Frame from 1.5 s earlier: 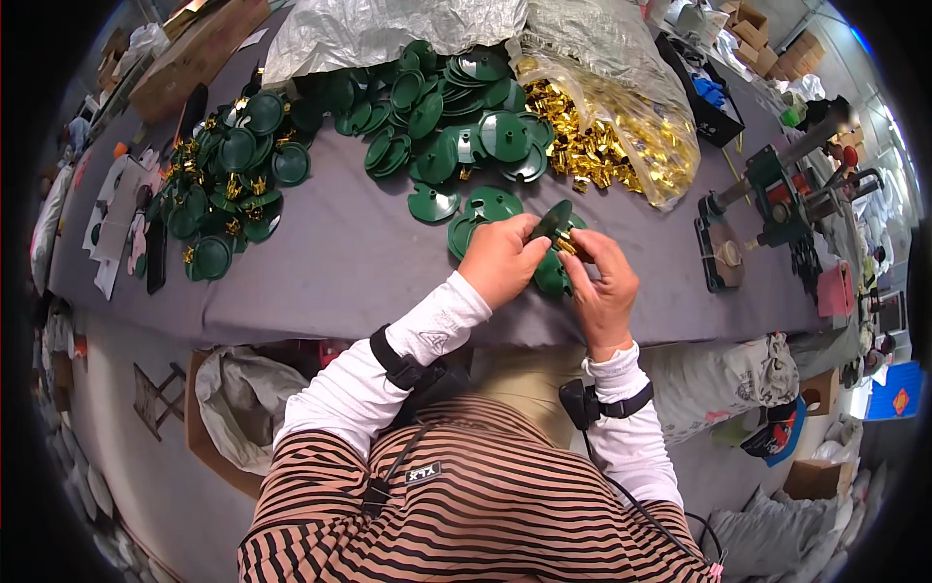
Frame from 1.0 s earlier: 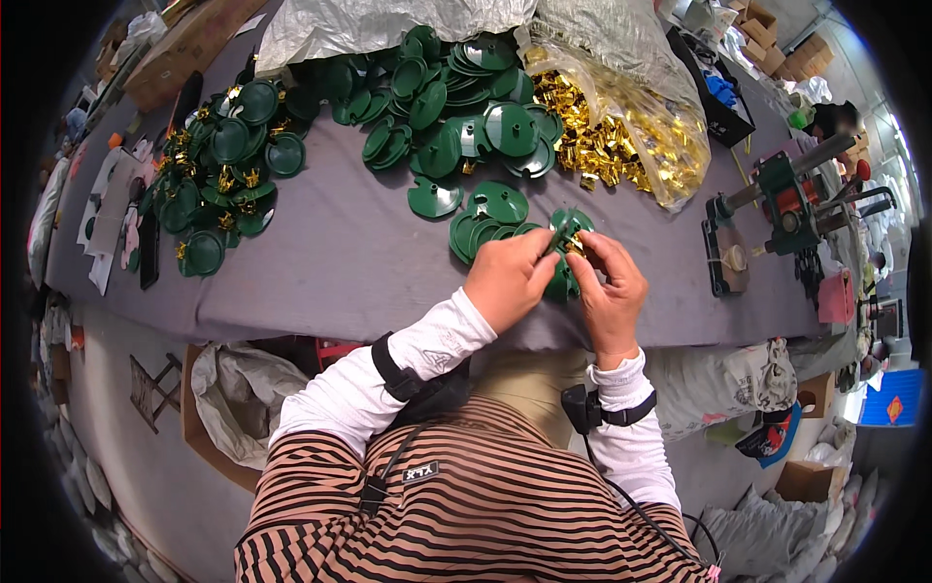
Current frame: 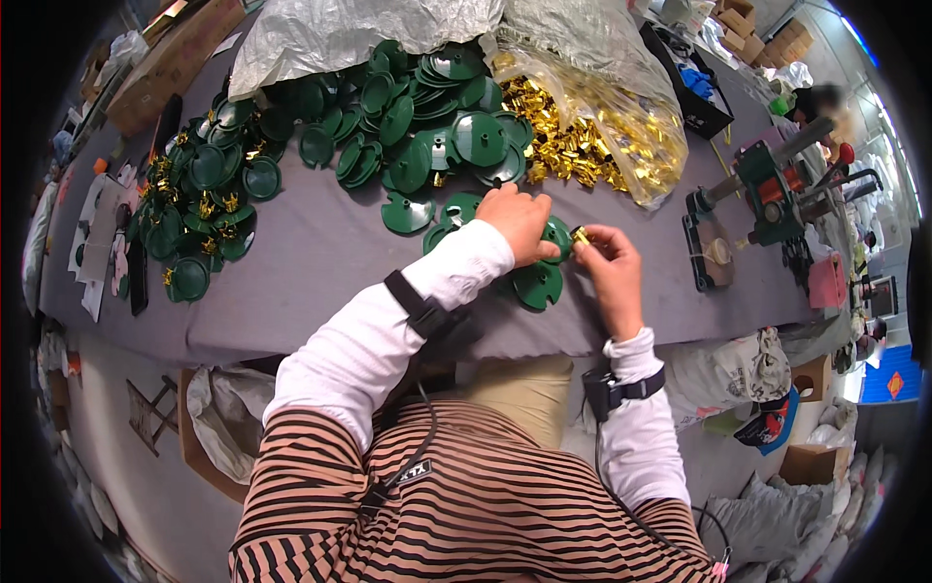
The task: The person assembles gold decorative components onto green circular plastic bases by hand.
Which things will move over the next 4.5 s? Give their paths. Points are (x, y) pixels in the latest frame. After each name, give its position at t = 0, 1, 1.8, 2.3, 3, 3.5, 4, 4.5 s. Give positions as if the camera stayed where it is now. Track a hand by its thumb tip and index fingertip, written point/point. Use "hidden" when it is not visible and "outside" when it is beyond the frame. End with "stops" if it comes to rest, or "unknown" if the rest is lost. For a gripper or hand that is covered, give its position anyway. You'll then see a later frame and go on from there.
gold decorative clip: (580, 236) (562, 258) hidden hidden hidden hidden hidden hidden
left hand: (542, 249)/(538, 207) (547, 266)/(554, 246) (339, 149)/(340, 147) (172, 116)/(161, 119) (352, 97)/(309, 89) (416, 127)/(390, 102) (324, 106)/(299, 100) (288, 109)/(264, 105)
right hand: (579, 244)/(583, 233) (568, 261)/(566, 248) (586, 230)/(589, 215) (588, 233)/(590, 215) (583, 238)/(585, 222) stops

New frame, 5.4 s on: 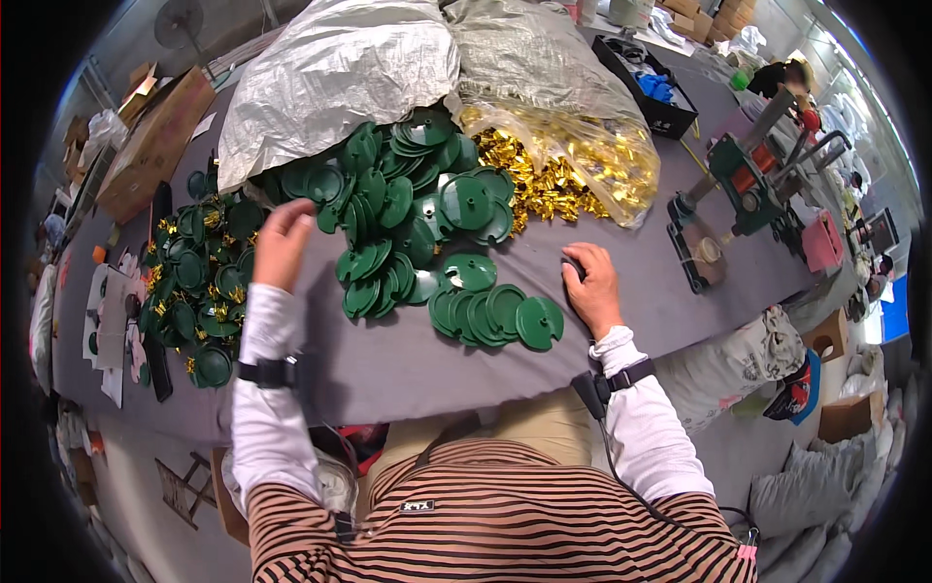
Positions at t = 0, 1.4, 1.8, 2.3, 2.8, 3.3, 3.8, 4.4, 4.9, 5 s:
green plastic disc: (539, 322) (539, 322) (542, 318) (553, 333) (547, 338) (453, 316) hidden hidden hidden hidden
gold decorative clip: hidden (603, 235) (609, 252) (590, 341) (560, 350) (470, 311) hidden hidden hidden hidden
green plastic disc: (505, 310) (505, 310) (505, 310) (505, 310) (505, 310) (505, 310) (516, 315) (507, 284) (532, 325) (534, 328)
gold decorative clip: hidden hidden hidden hidden hidden hidden (588, 275) (557, 320) (544, 340) (546, 345)
left hand: (307, 221)/(308, 204) (393, 272)/(375, 245) (534, 342)/(542, 307) (548, 342)/(539, 321) (544, 359)/(535, 347) (441, 322)/(440, 308) (523, 329)/(521, 295) (505, 297)/(511, 278) (525, 343)/(529, 322) (526, 350)/(529, 327)
right hand: (568, 268)/(568, 253) (596, 244)/(603, 230) (605, 260)/(610, 246) (586, 352)/(592, 328) (560, 360)/(567, 339) (553, 325)/(563, 302) (589, 283)/(589, 272) (557, 327)/(559, 308) (549, 342)/(547, 327) (551, 348)/(550, 333)

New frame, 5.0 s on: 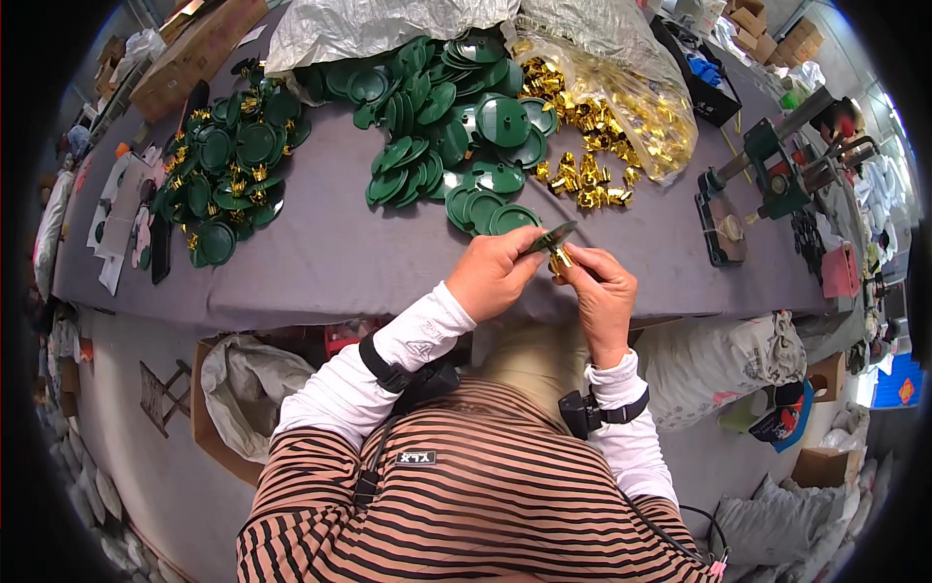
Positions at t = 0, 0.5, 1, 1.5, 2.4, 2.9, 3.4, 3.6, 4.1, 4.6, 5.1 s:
green plastic disc: (550, 238) (545, 244) (551, 253) (563, 259) hidden hidden hidden hidden hidden hidden hidden
gold decorative clip: (559, 259) (568, 271) (567, 276) (569, 282) hidden hidden hidden hidden hidden hidden hidden
green plastic disc: (514, 223) (514, 223) (514, 223) (514, 223) (514, 223) (532, 202) (545, 215) (544, 216) (437, 176) hidden hidden
gold decorative clip: hidden hidden hidden hidden (578, 197) (566, 218) (567, 231) (563, 230) (452, 178) hidden hidden
green plastic disc: hidden (481, 210) (481, 210) (481, 210) (481, 210) (481, 210) (481, 210) (481, 210) (481, 210) (495, 212) (520, 204)
gold decorative clip: hidden hidden hidden hidden hidden hidden hidden hidden hidden (599, 207) (569, 221)
left hand: (539, 261)/(545, 240) (539, 266)/(549, 243) (541, 276)/(546, 254) (544, 283)/(562, 251) (450, 211)/(464, 178) (528, 218)/(536, 209) (541, 232)/(554, 216) (543, 240)/(554, 219) (432, 188)/(441, 162) (472, 222)/(484, 189) (514, 210)/(520, 198)
right hand: (564, 263)/(566, 247) (573, 272)/(567, 255) (575, 276)/(574, 263) (574, 283)/(573, 268) (578, 204)/(582, 184) (565, 233)/(577, 212) (560, 247)/(573, 225) (562, 246)/(573, 224) (573, 230)/(584, 212) (595, 211)/(605, 205) (580, 226)/(579, 210)

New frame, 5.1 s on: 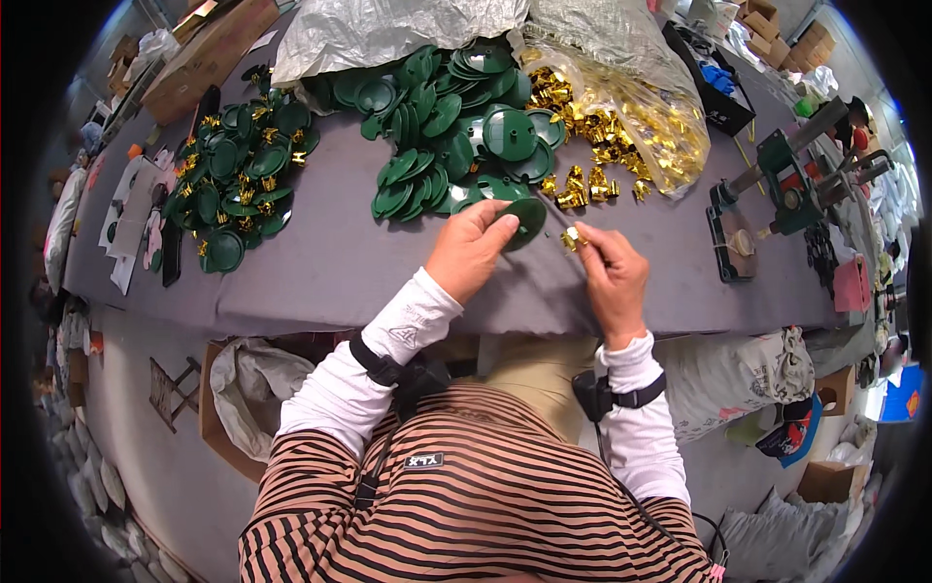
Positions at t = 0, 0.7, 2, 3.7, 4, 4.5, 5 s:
green plastic disc: (520, 223) (534, 245) hidden hidden hidden hidden hidden
gold decorative clip: (572, 238) (545, 263) hidden hidden hidden hidden hidden
green plastic disc: (465, 222) (465, 222) (534, 249) hidden hidden hidden hidden
green plastic disc: hidden (498, 192) (498, 192) (507, 208) (511, 229) (540, 263) (406, 192)
gold decorative clip: hidden hidden hidden (589, 256) (568, 255) (551, 272) (426, 186)
left hand: (517, 227)/(523, 214) (528, 266)/(534, 241) (525, 263)/(528, 250) (510, 219)/(498, 179) (515, 241)/(511, 222) (536, 279)/(539, 263) (403, 197)/(401, 182)
right hand: (584, 243)/(583, 226) (547, 266)/(545, 252) (549, 273)/(547, 258) (582, 269)/(591, 248) (567, 271)/(573, 245) (554, 280)/(560, 260) (554, 230)/(570, 206)

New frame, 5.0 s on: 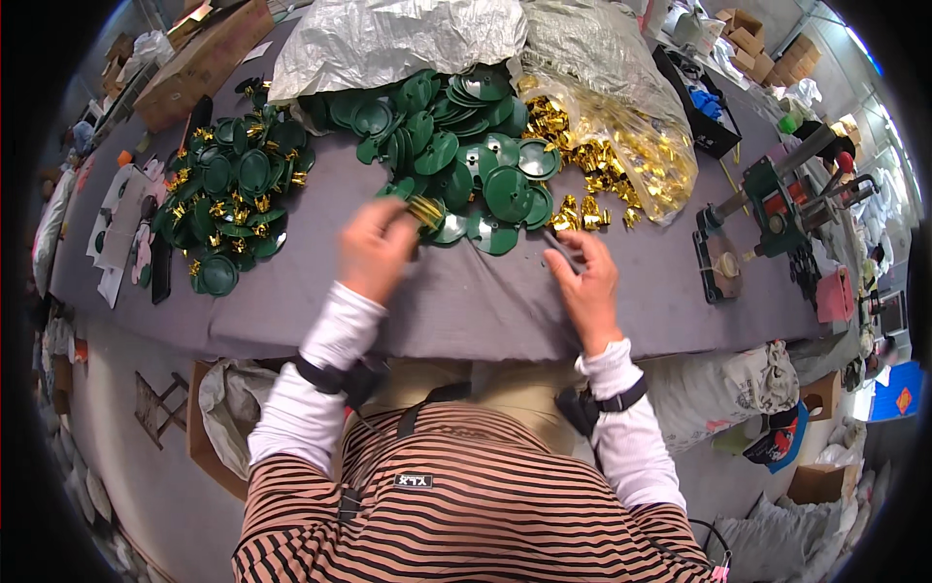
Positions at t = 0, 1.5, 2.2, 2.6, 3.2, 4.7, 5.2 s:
green plastic disc: hidden (518, 262) (532, 266) (540, 278) (553, 289) hidden hidden
gold decorative clip: hidden (588, 241) (547, 286) (552, 290) (560, 301) hidden hidden
left hand: (403, 224)/(401, 208) (510, 275)/(516, 228) (525, 285)/(522, 262) (531, 294)/(529, 274) (537, 311)/(548, 293) (333, 117)/(325, 102) (365, 107)/(344, 90)
right hand: (550, 257)/(565, 234) (579, 245)/(592, 233) (544, 294)/(552, 269) (548, 298)/(557, 275) (558, 307)/(564, 294) (550, 268)/(549, 254) (547, 271)/(546, 256)

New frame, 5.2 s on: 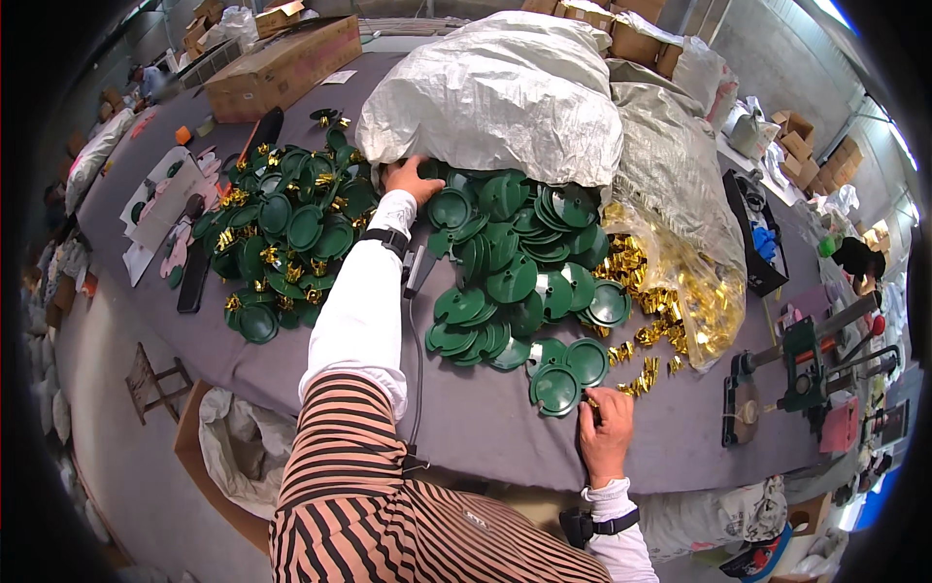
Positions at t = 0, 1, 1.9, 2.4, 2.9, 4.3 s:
green plastic disc: (555, 389) (555, 389) (555, 389) (555, 389) (559, 369) hidden
gold decorative clip: (591, 399) (590, 401) (604, 401) (613, 401) (630, 386) hidden
left hand: (443, 184)/(424, 157) (330, 177)/(340, 167) (484, 242)/(463, 221) (491, 290)/(487, 268) (554, 389)/(560, 372) (509, 289)/(524, 266)
right hand: (589, 407)/(592, 394) (586, 405)/(589, 393) (586, 403)/(593, 391) (605, 399)/(616, 389) (625, 390)/(635, 375) (618, 385)/(634, 374)

